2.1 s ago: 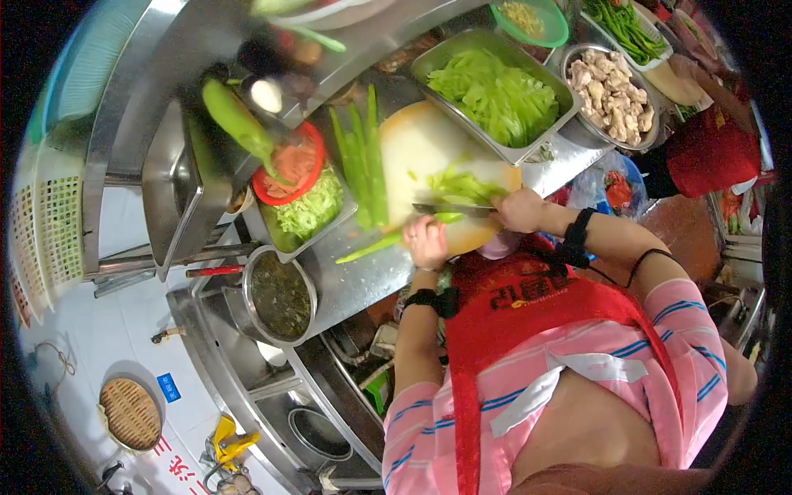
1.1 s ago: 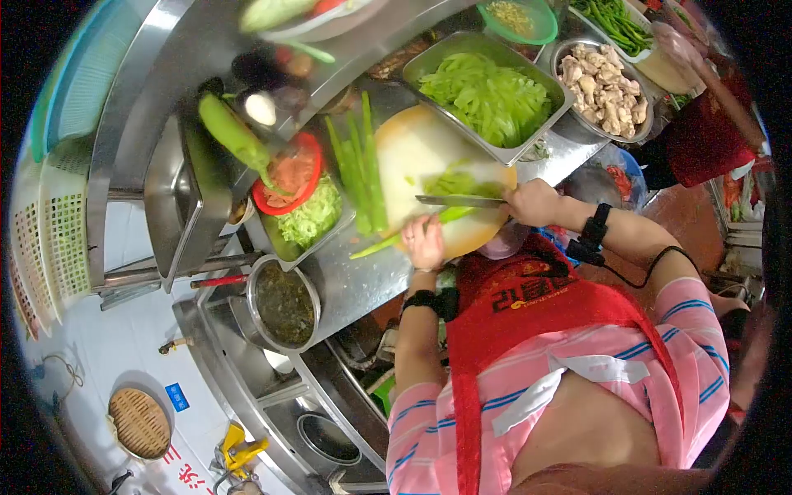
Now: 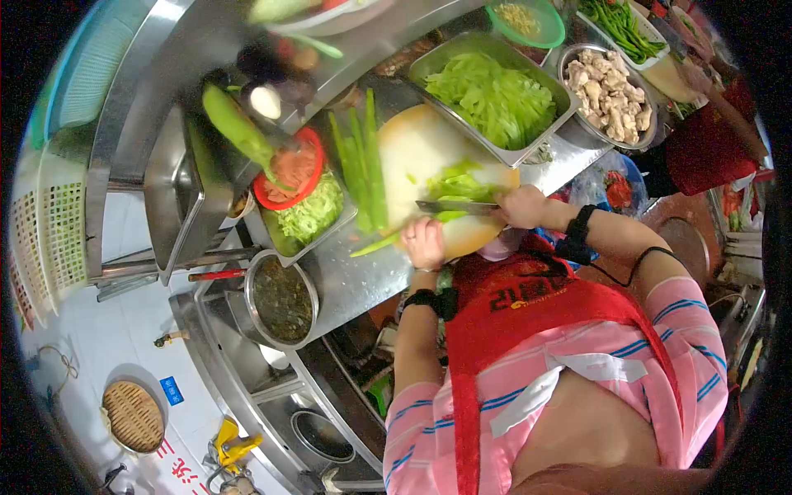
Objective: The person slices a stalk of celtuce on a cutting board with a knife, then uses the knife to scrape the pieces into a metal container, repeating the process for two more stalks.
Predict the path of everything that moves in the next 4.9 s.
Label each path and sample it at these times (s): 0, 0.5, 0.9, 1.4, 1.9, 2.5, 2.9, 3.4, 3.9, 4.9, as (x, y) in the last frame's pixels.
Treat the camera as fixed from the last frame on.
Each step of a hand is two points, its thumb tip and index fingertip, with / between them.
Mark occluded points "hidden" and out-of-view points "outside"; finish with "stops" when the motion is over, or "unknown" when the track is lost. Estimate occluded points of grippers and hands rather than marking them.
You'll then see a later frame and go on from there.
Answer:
left hand: (440, 225)/(436, 220) (440, 226)/(436, 221) (431, 230)/(420, 220) (434, 228)/(431, 224) (434, 229)/(431, 224) (432, 230)/(431, 224) (424, 230)/(418, 224) (433, 229)/(428, 225) stops

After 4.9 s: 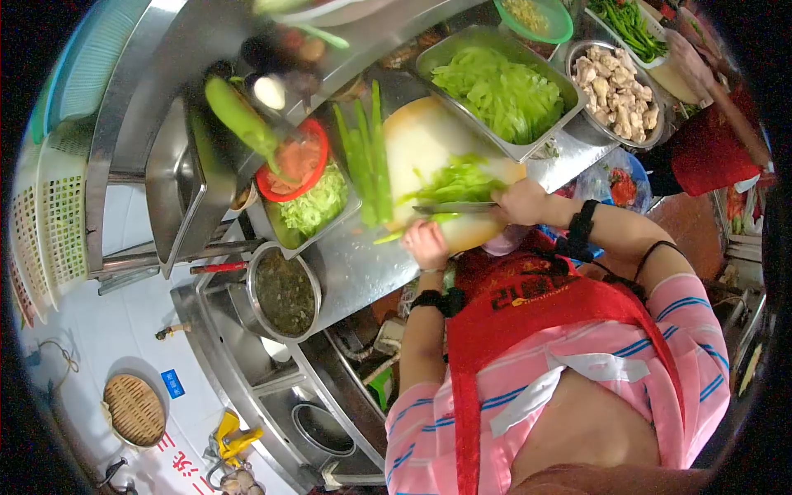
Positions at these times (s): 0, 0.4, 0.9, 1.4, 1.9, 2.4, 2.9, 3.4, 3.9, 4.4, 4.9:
kitchen cleaver: (460, 207) (457, 208) (453, 210) (469, 193) (469, 196) (474, 206) (471, 205) (469, 207) (468, 206) (467, 206) (461, 212)
peeled celtuce stalk: (413, 230) (413, 229) (411, 230) (446, 220) (452, 216) (440, 221) (443, 220) (446, 219) (450, 218) (447, 218) (443, 219)
left hand: (434, 224)/(430, 222) (434, 223)/(430, 222) (433, 223)/(430, 222) (414, 211)/(409, 210) (426, 232)/(422, 219) (414, 237)/(410, 229) (419, 235)/(414, 229) (426, 231)/(422, 225) stops
right hand: (495, 214)/(505, 202) (503, 214)/(506, 205) (498, 216)/(499, 207) (501, 207)/(515, 197) (503, 208)/(513, 198) (516, 216)/(522, 206) (515, 212)/(519, 204) (513, 212)/(514, 204) (506, 215)/(517, 203) (505, 215)/(516, 204) (497, 218)/(507, 210)

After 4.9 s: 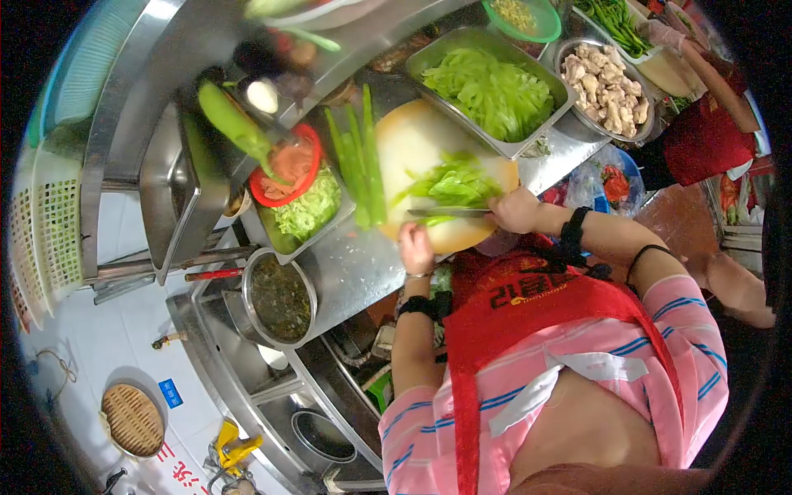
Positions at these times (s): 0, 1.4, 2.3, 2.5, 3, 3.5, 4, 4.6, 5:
kitchen cleaver: (454, 212) (459, 206) (454, 213) (452, 214) (455, 213) (454, 214) (458, 216) (501, 187) (530, 184)
pile of celtuce slices: (455, 182) (455, 182) (455, 182) (455, 182) (455, 182) (455, 182) (455, 182) (456, 178) (474, 174)
left hand: (423, 234)/(421, 226) (431, 226)/(428, 220) (432, 226)/(428, 221) (432, 225)/(428, 221) (432, 225)/(429, 221) (372, 260)/(358, 248) (382, 219)/(362, 205) (434, 208)/(412, 178) (470, 197)/(448, 168)
right hand: (490, 217)/(500, 208) (497, 216)/(507, 206) (493, 221)/(499, 212) (487, 222)/(498, 212) (494, 223)/(506, 213) (489, 222)/(500, 215) (496, 223)/(507, 216) (556, 207)/(552, 193) (575, 205)/(558, 190)

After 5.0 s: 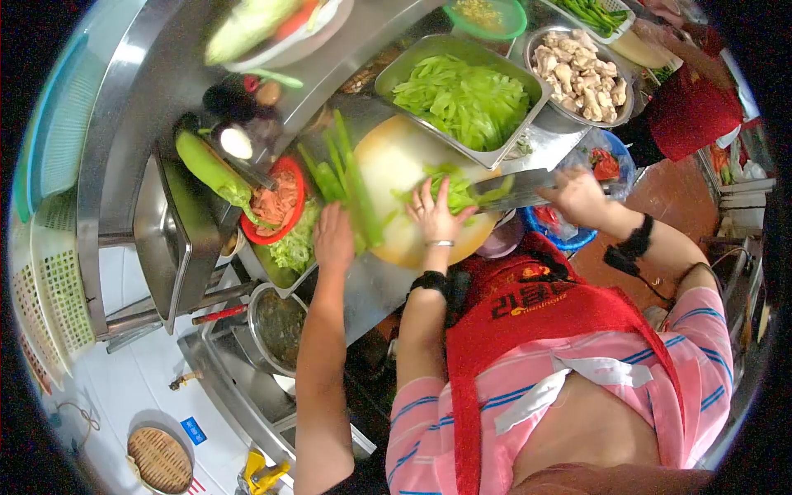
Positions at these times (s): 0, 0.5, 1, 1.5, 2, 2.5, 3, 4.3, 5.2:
kitchen cleaver: (514, 189) (498, 173) (541, 114) (471, 173) (467, 200) (475, 202) (496, 162) (474, 186) (444, 229)
peeled celtuce stalk: (355, 179) (355, 179) (355, 179) (355, 179) (355, 179) (355, 179) (355, 179) (427, 246) (405, 249)
pile of celtuce slices: (454, 191) (443, 164) (465, 88) hidden hidden hidden hidden hidden hidden
small handful of celtuce slices: hidden hidden (429, 191) (429, 191) (428, 209) (459, 209) (482, 120) hidden hidden
left hand: (457, 209)/(430, 183) (464, 174)/(436, 156) (483, 93)/(461, 72) (416, 206)/(400, 198) (435, 213)/(394, 199) (462, 211)/(432, 202) (467, 121)/(443, 101) (419, 255)/(417, 242) (398, 260)/(395, 245)
right hand: (562, 204)/(543, 191) (535, 194)/(521, 178) (591, 138)/(584, 126) (511, 207)/(508, 189) (510, 216)/(502, 206) (510, 223)/(503, 222) (520, 192)/(516, 185) (520, 204)/(516, 192) (488, 221)/(493, 207)

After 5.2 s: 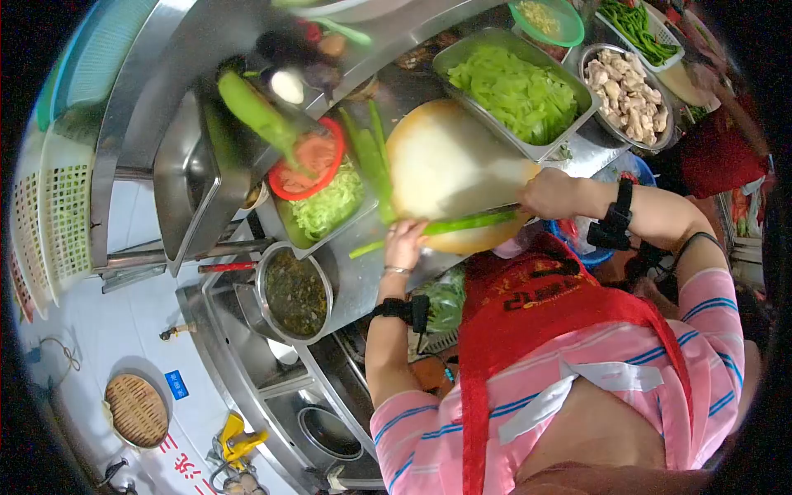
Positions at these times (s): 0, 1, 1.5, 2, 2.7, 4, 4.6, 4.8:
kitchen cleaver: (483, 213) (523, 185) (503, 196) (501, 199) (494, 198) (492, 196) (490, 198) (487, 201)
left hand: (427, 238)/(426, 223) (476, 236)/(474, 215) (476, 223)/(463, 206) (473, 220)/(463, 208) (473, 218)/(463, 212) (464, 216)/(461, 207) stops
right hand: (526, 213)/(533, 201) (563, 210)/(565, 199) (546, 215)/(548, 208) (545, 217)/(547, 210) (543, 219)/(543, 207) (531, 211)/(542, 204) (528, 214)/(535, 204) (523, 214)/(531, 204)

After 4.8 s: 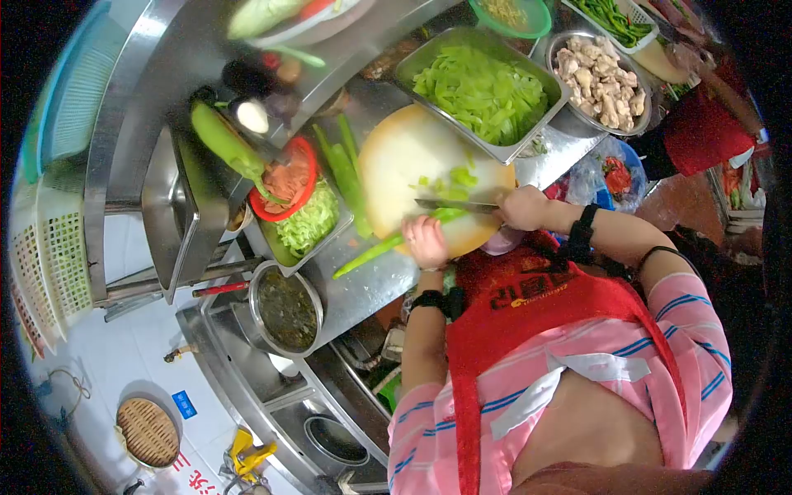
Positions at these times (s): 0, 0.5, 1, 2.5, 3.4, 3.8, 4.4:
peeled celtuce stalk: (397, 241) (395, 244) (400, 239) (402, 238) (402, 237) (399, 238) (411, 233)
left hand: (437, 223)/(432, 218) (422, 230)/(409, 224) (434, 225)/(426, 217) (426, 230)/(419, 221) (430, 226)/(424, 221) (428, 228)/(425, 223) (441, 225)/(436, 219)

